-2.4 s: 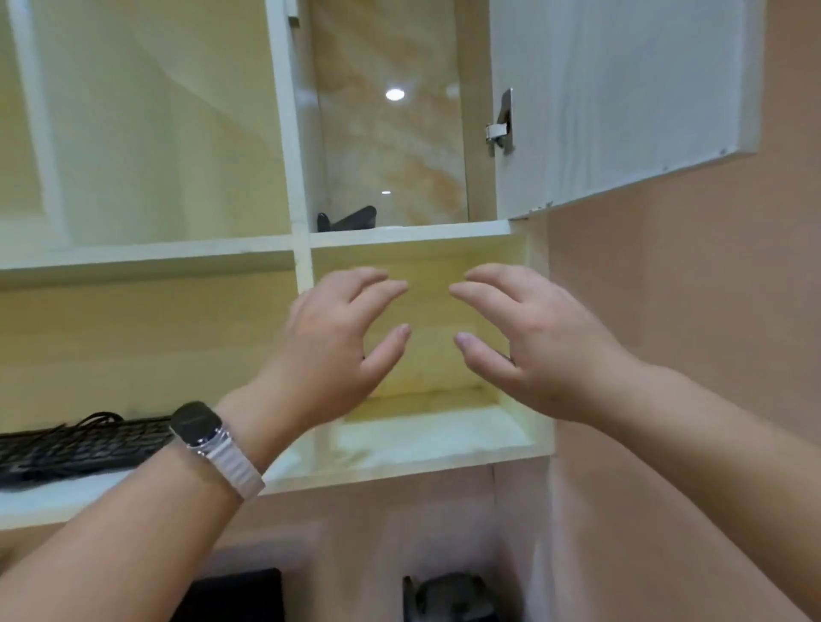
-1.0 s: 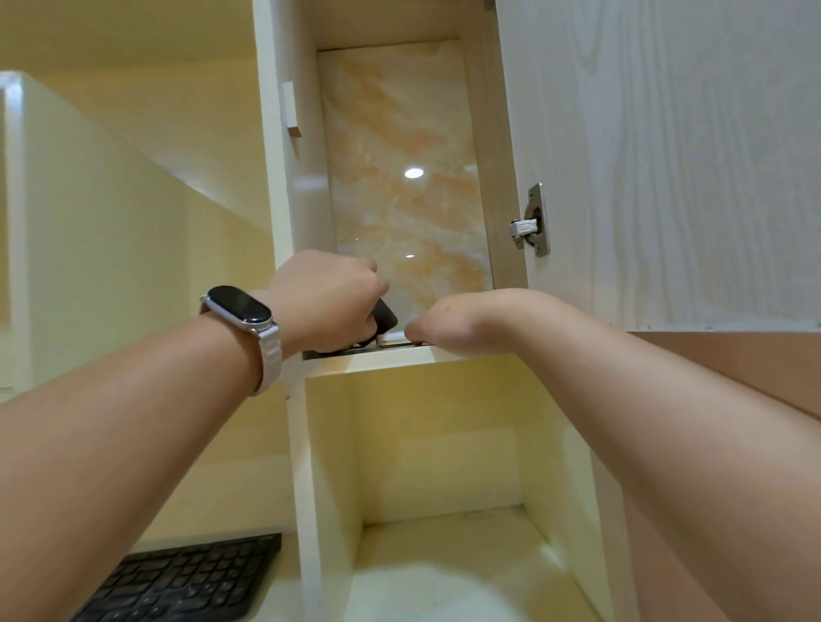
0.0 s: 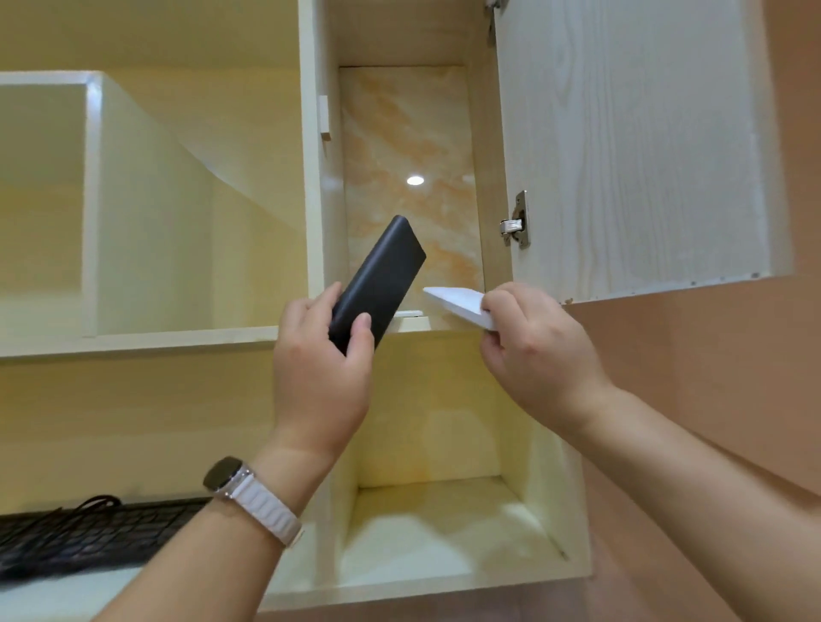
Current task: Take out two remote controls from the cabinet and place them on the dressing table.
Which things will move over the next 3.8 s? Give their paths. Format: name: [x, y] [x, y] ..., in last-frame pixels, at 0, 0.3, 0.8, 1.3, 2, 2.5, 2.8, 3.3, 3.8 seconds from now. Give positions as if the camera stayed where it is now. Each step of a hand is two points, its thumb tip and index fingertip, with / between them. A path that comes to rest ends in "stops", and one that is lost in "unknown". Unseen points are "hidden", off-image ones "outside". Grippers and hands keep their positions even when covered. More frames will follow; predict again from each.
black rectangular power bank: [377, 282] [373, 347] [422, 586] outside hidden hidden hidden hidden hidden
white rectangular power bank: [464, 305] [528, 365] [566, 607] outside hidden hidden hidden hidden hidden
left hand: [358, 315]/[336, 281] [380, 389]/[370, 386] outside/[418, 620] outside unknown
right hand: [509, 329]/[499, 319] [543, 397]/[565, 380] outside/[575, 606] outside unknown

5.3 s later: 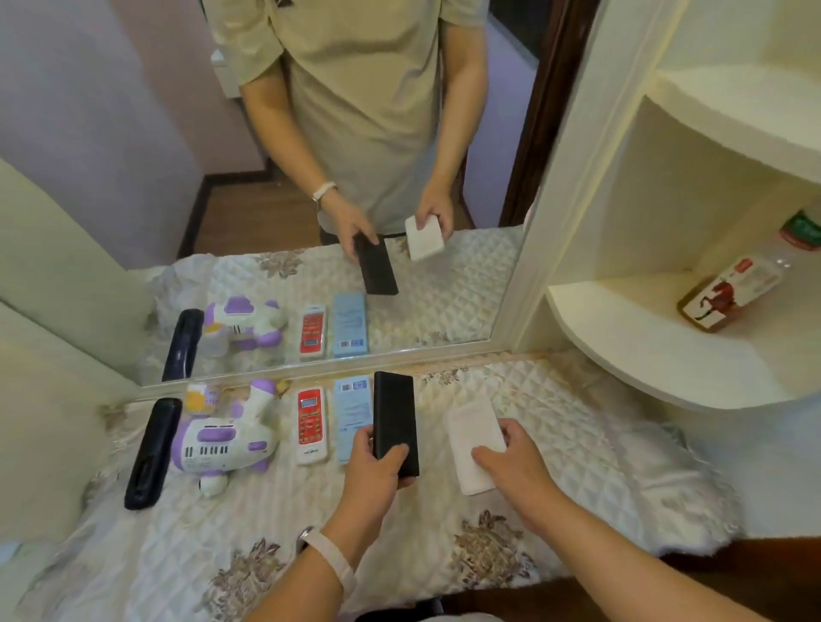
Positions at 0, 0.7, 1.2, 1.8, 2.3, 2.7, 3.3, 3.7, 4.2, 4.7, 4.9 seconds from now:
black rectangular power bank: [395, 422] [414, 427] [403, 416] [397, 408] [397, 408] [397, 408] hidden hidden hidden hidden hidden
white rectangular power bank: [476, 444] [447, 413] [443, 412] [440, 402] [440, 402] hidden hidden hidden hidden hidden hidden
left hand: [403, 445]/[391, 428] [411, 437]/[400, 413] [417, 431]/[391, 412] [386, 543]/[354, 518] outside unknown
right hand: [476, 449]/[483, 427] [449, 412]/[451, 399] [462, 418]/[462, 399] [422, 482]/[405, 460] outside unknown

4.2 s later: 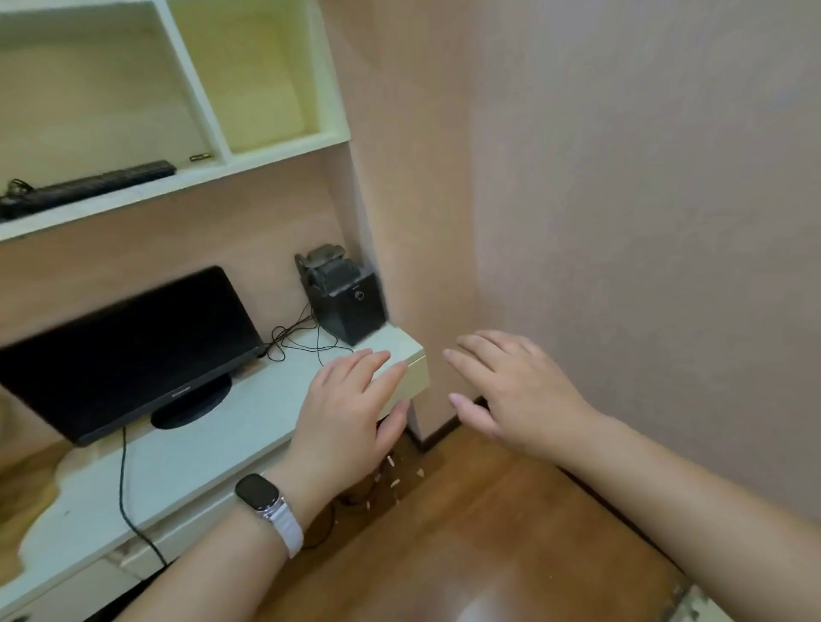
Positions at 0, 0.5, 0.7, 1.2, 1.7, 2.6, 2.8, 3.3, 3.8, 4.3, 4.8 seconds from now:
slim black remote control: hidden hidden hidden hidden hidden hidden hidden outside outside outside [261, 64]
white remote with exposed batteries: hidden hidden hidden hidden hidden outside outside outside outside outside [313, 81]
left hand: [401, 402]/[396, 369] [334, 303]/[333, 281] [311, 273]/[310, 254] [290, 217]/[287, 202] [265, 84]/[253, 66] outside outside outside outside outside [259, 80]/[258, 72]
right hand: [457, 394]/[458, 357] [368, 298]/[371, 276] [343, 263]/[349, 245] [313, 193]/[317, 179] [293, 69]/[288, 53] outside outside outside outside outside [308, 66]/[309, 63]

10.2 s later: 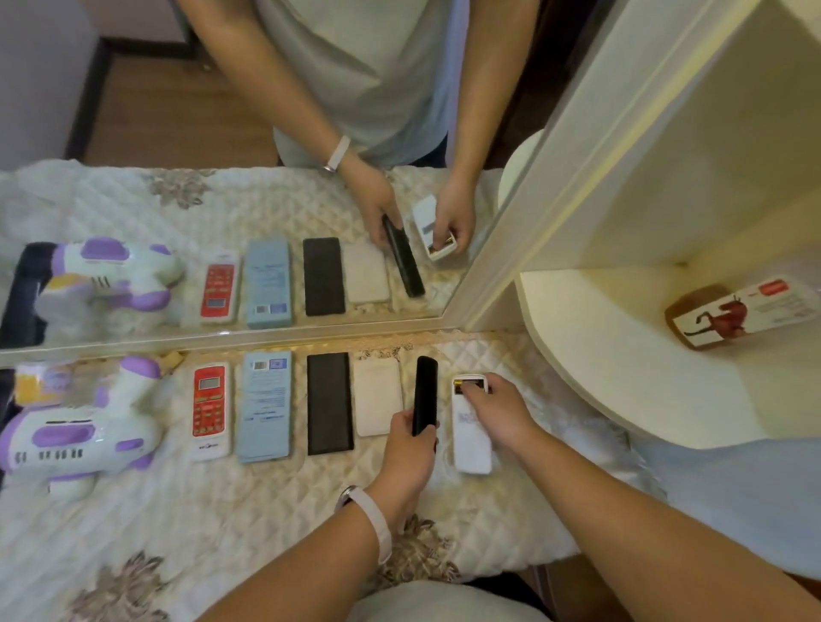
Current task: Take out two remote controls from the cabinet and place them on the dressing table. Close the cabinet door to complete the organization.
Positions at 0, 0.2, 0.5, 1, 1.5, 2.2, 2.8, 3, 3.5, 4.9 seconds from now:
white remote with exposed batteries: [471, 423] [464, 415] [460, 410] [457, 375] [457, 375] hidden hidden hidden hidden hidden
left hand: [427, 428]/[425, 418] [430, 436]/[427, 418] [436, 440]/[434, 416] [398, 481]/[375, 455] outside unknown
right hand: [465, 385]/[463, 391] [459, 379]/[459, 382] [465, 390]/[464, 375] [427, 424]/[415, 391] outside/[279, 594] unknown

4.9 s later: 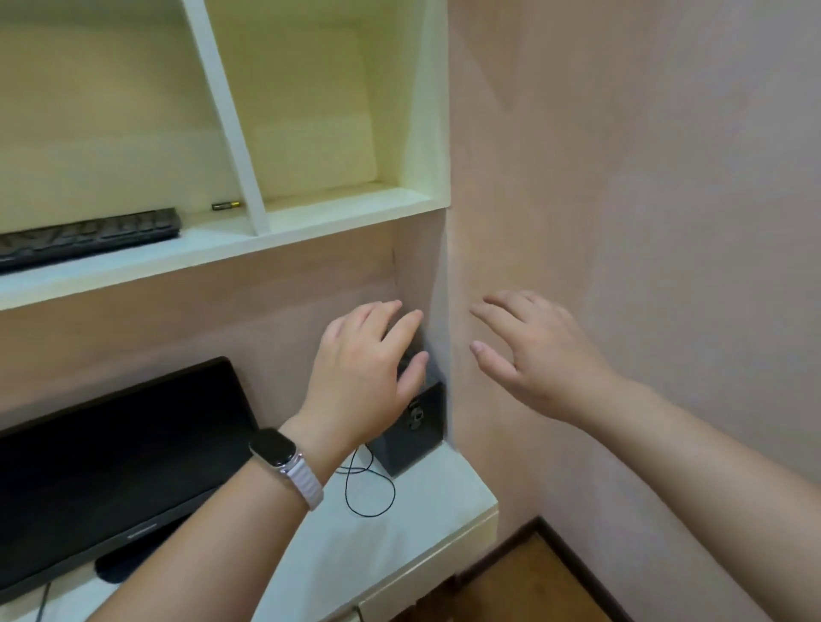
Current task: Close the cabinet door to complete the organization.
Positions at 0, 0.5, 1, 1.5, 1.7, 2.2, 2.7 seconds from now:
left hand: [415, 354]/[406, 318] [404, 202]/[387, 178] [335, 38]/outside [302, 59]/[296, 2] [301, 60]/[296, 5] stops
right hand: [477, 343]/[482, 317] [471, 171]/[462, 151] outside outside outside [336, 20]/outside [322, 33]/outside

